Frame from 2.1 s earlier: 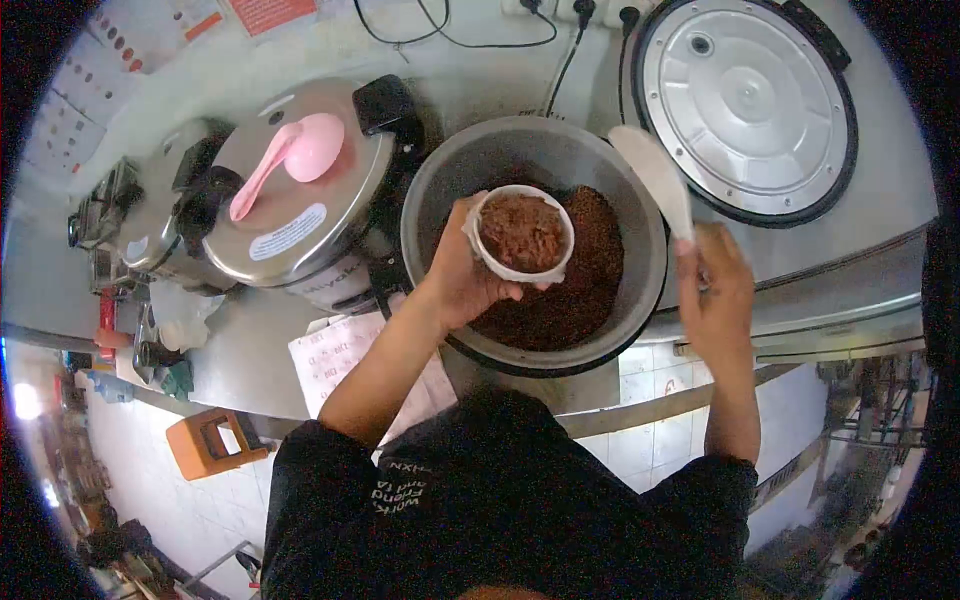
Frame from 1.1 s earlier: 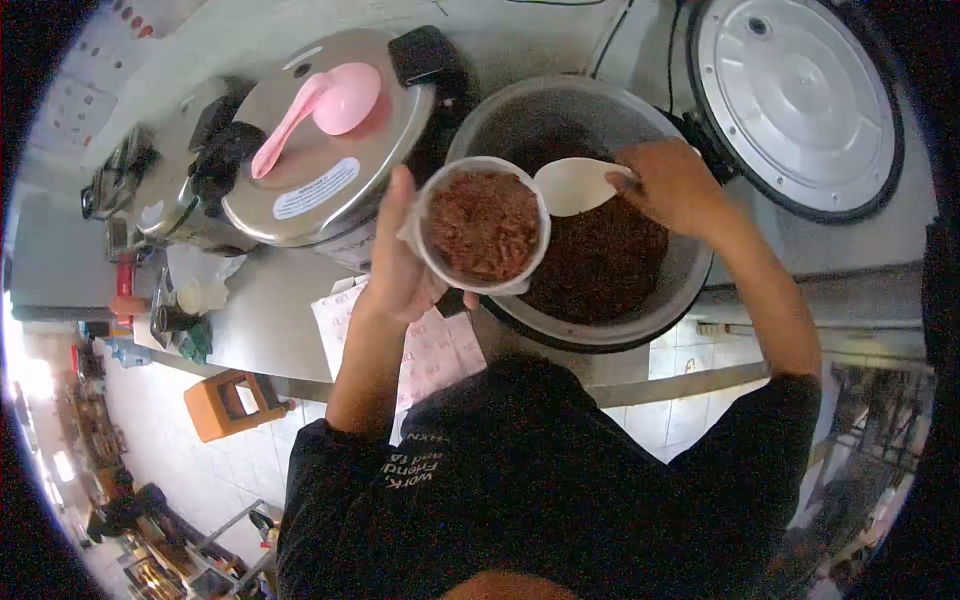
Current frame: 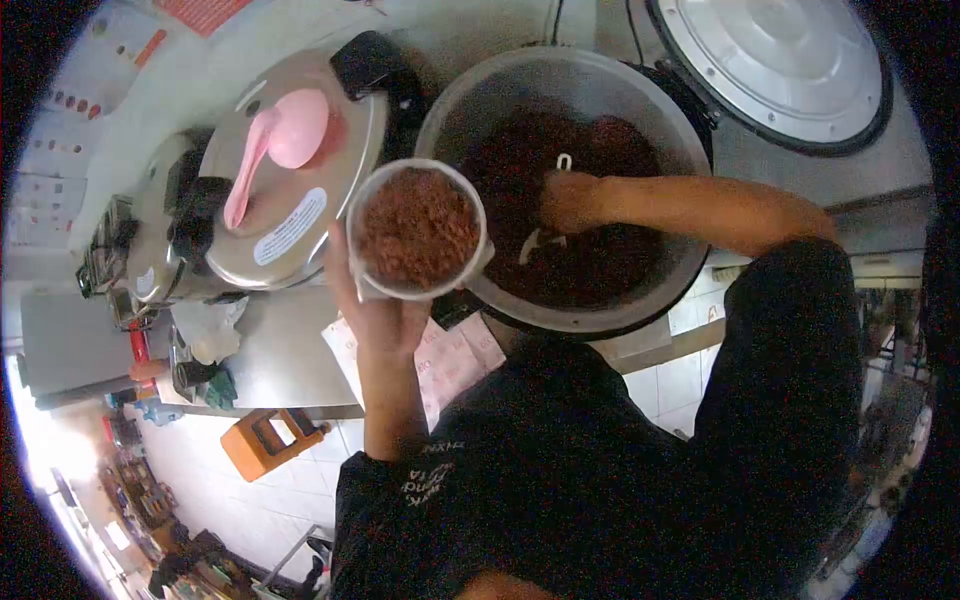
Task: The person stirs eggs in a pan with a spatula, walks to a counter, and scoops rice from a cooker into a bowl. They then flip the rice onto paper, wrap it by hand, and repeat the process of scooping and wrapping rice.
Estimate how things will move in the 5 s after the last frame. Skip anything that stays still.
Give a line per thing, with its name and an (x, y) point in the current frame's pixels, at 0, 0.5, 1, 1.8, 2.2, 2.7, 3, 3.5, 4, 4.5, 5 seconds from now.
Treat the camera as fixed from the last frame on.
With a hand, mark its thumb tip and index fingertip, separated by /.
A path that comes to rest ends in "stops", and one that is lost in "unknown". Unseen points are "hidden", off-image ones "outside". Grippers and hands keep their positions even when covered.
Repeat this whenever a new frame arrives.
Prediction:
white plastic cup: (417, 231) (430, 227) (536, 181) (553, 179) (577, 190) (597, 185) (596, 235) (406, 351) (508, 347) (522, 347) (522, 347)
white rice paddle: (540, 232) (592, 248) (604, 141) (615, 137) (577, 135) (676, 114) (650, 158) (605, 229) stops
pink printed wrapping paper: (450, 360) (450, 360) (450, 360) (450, 360) (450, 360) (450, 360) (450, 360) (450, 360) (450, 360) (363, 401) (374, 382)
portion of red rice: (417, 228) (429, 226) (541, 167) (553, 166) (579, 192) (601, 176) (592, 238) (454, 322) (403, 353) (403, 353) hidden
left hand: (318, 241)/(384, 193) (338, 237)/(400, 196) (492, 165)/(537, 146) (501, 148)/(566, 149) (513, 167)/(566, 147) (517, 172)/(595, 173) (462, 299)/(523, 256) (377, 414)/(370, 403) (384, 406)/(383, 399) (384, 423)/(375, 406) (352, 377)/(345, 369)
right hand: (562, 217)/(567, 211) (597, 258)/(623, 243) (660, 214)/(650, 168) (651, 159)/(676, 170) (611, 169)/(627, 186) (710, 173)/(712, 151) (613, 310)/(578, 258) (389, 382)/(382, 348) (484, 372)/(507, 336) (450, 388)/(442, 370) (457, 328)/(461, 326)

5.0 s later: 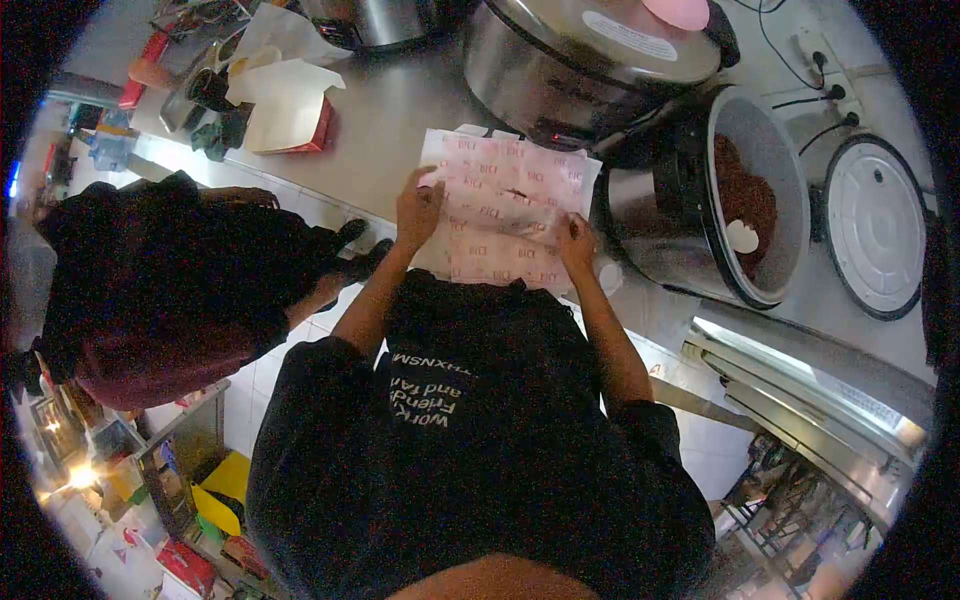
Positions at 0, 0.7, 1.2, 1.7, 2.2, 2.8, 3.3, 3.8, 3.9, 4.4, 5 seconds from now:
white plastic cup: (609, 276) (609, 276) (609, 276) hidden hidden hidden (613, 270) (639, 272) (633, 267) (637, 269) (608, 245)
pink printed wrapping paper: (499, 210) (526, 201) (513, 207) (512, 202) (513, 189) (392, 133) (414, 123) (535, 139) (535, 139) hidden hidden
left hand: (443, 194)/(438, 182) (511, 222)/(519, 201) (473, 227)/(487, 211) (488, 196)/(482, 194) (512, 201)/(507, 173) (405, 135)/(386, 119) (453, 134)/(416, 104) (640, 264)/(636, 233) (633, 250)/(628, 225) (631, 269)/(628, 237) (593, 225)/(600, 195)
right hand: (562, 224)/(564, 225) (536, 195)/(550, 174) (543, 232)/(541, 216) (536, 203)/(540, 203) (521, 188)/(518, 179) (576, 244)/(591, 216) (597, 284)/(630, 261) (632, 314)/(688, 253) (645, 316)/(691, 259) (639, 267)/(659, 244) (649, 247)/(651, 242)

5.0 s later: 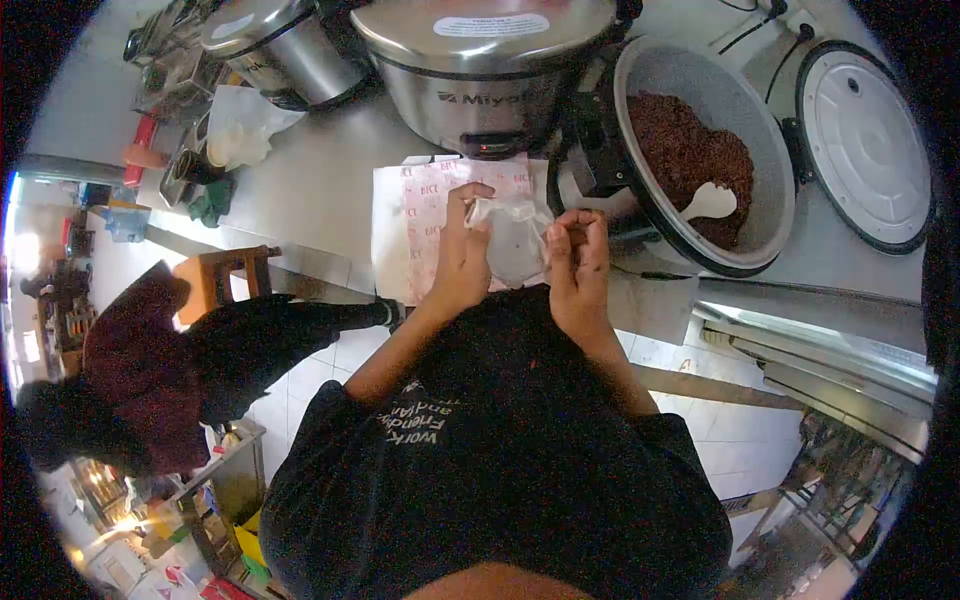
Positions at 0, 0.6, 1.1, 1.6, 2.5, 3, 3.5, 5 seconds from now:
white plastic cup: (513, 243) (530, 225) (506, 287) (482, 300) (509, 228) (451, 205) (464, 192) (578, 210)
white rice paddle: (710, 202) (710, 202) (710, 202) (710, 202) (710, 202) (684, 220) (718, 190) (719, 149)
left hand: (482, 226)/(487, 194) (499, 209)/(506, 178) (485, 256)/(495, 250) (483, 257)/(492, 248) (465, 205)/(507, 215) (408, 178)/(449, 170) (428, 166)/(466, 164) (554, 164)/(578, 182)
right hand: (554, 234)/(559, 228) (553, 213)/(568, 212) (532, 239)/(526, 257) (516, 250)/(509, 265) (507, 269)/(518, 256) (689, 208)/(699, 222) (749, 200)/(739, 173) (681, 168)/(686, 168)

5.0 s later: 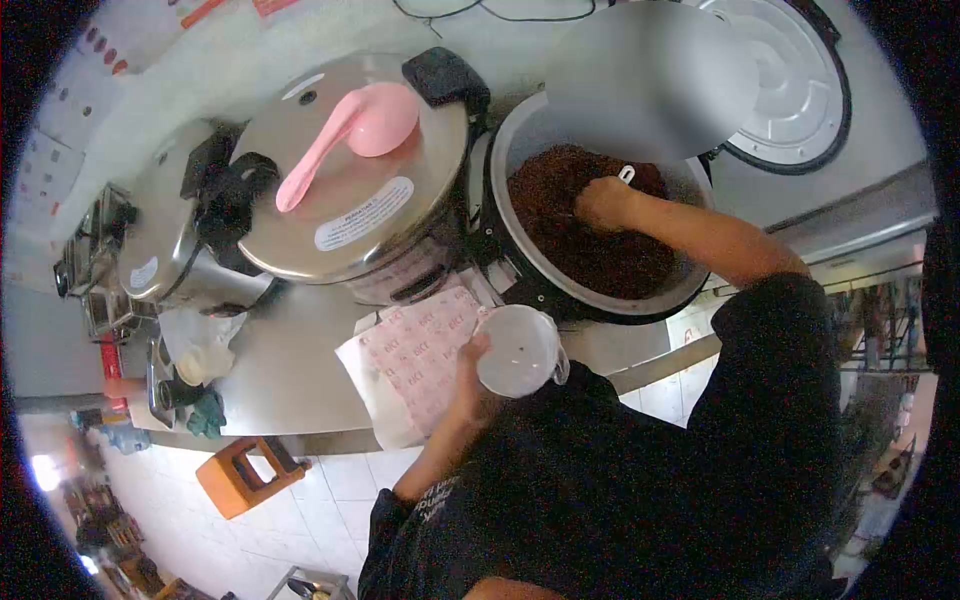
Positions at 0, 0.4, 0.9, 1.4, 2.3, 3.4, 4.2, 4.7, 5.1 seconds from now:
white plastic cup: (518, 351) (507, 369) (624, 201) (637, 166) (528, 192) (580, 172) (626, 202) (632, 176) (629, 175)
white rice paddle: (619, 181) (597, 253) (672, 183) (674, 145) (570, 169) (637, 175) (575, 187) (600, 171) (604, 127)
portion of red rice: hidden hidden (669, 166) (634, 153) (519, 193) (571, 166) (604, 169) (622, 171) (622, 167)
left hand: (479, 334)/(507, 318) (440, 348)/(480, 316) (598, 157)/(599, 156) (612, 112)/(636, 135) (448, 149)/(513, 146) (522, 138)/(564, 141) (600, 131)/(627, 147) (591, 128)/(623, 143) (589, 123)/(623, 136)
right hand: (593, 219)/(598, 215) (604, 277)/(619, 259) (694, 195)/(678, 184) (734, 188)/(720, 180) (572, 211)/(578, 206) (683, 189)/(673, 174) (643, 182)/(647, 208) (673, 170)/(673, 199) (684, 149)/(679, 166)

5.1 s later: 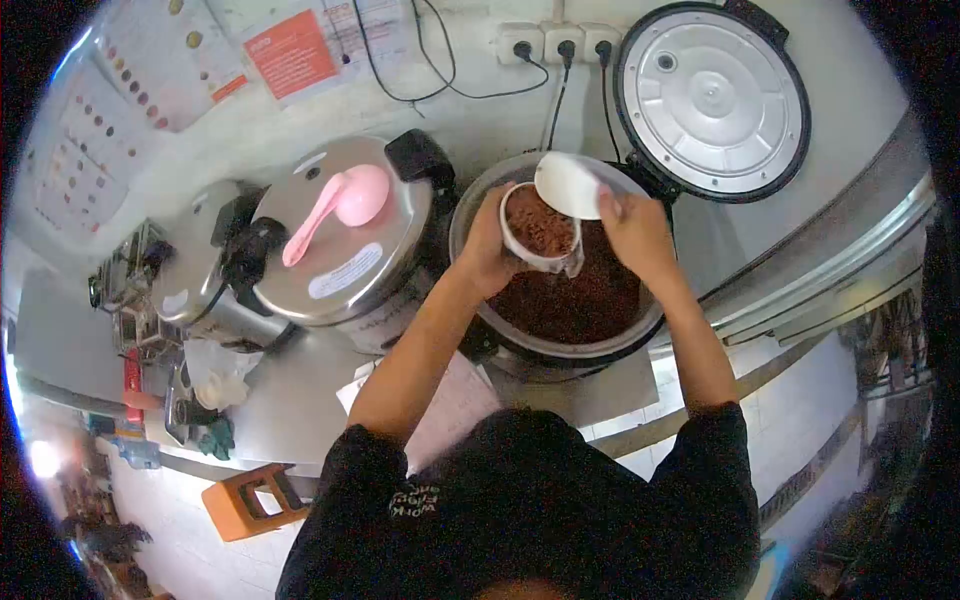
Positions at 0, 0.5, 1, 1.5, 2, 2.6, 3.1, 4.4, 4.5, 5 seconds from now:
white plastic cup: (540, 228) (475, 323) (425, 416) (407, 419) (496, 412) stops
white rice paddle: (571, 187) (593, 269) stops
pink printed wrapping paper: (454, 405) (454, 405) (454, 405) (454, 405) (454, 405) (400, 425) (409, 420) (410, 419) (420, 418) (412, 410)
portion of red rice: (538, 222) (472, 316) (427, 415) (417, 418) (407, 419) (407, 419) hidden hidden hidden hidden
left hand: (508, 187)/(545, 194) (416, 279)/(465, 264) (391, 440)/(380, 423) (398, 467)/(399, 454) (407, 466)/(408, 457) (392, 472)/(390, 454) (379, 423)/(367, 413) (420, 428)/(420, 415) (421, 423)/(423, 405) (395, 411)/(394, 404)
right hand: (603, 196)/(612, 214) (587, 236)/(591, 218) (421, 417)/(427, 387) (410, 431)/(406, 401) (489, 418)/(507, 387) (460, 439)/(455, 433) (452, 385)/(463, 377) (445, 432)/(434, 419) (448, 436)/(440, 424) (442, 410)/(446, 395)

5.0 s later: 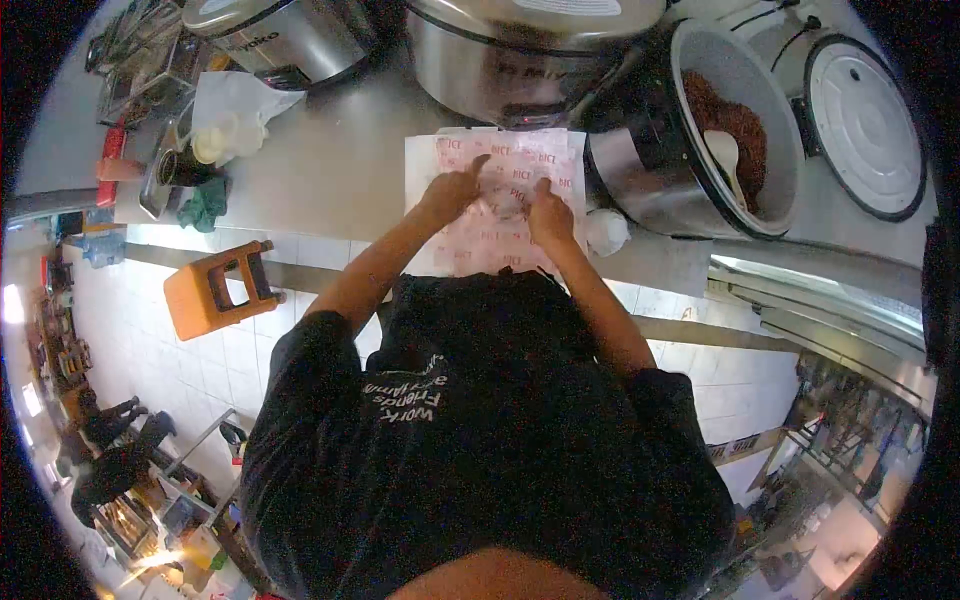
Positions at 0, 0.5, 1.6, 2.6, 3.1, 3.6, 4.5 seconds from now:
pink printed wrapping paper: (507, 195) (506, 198) (529, 416) (467, 511) outside hidden hidden
left hand: (478, 191)/(476, 182) (491, 220)/(494, 182) (474, 99)/(471, 84) (453, 522)/(470, 512) outside outside outside
right hand: (529, 208)/(536, 194) (518, 197)/(521, 195) (509, 419)/(540, 416) (381, 585)/(386, 585) (301, 531)/(301, 524) outside outside

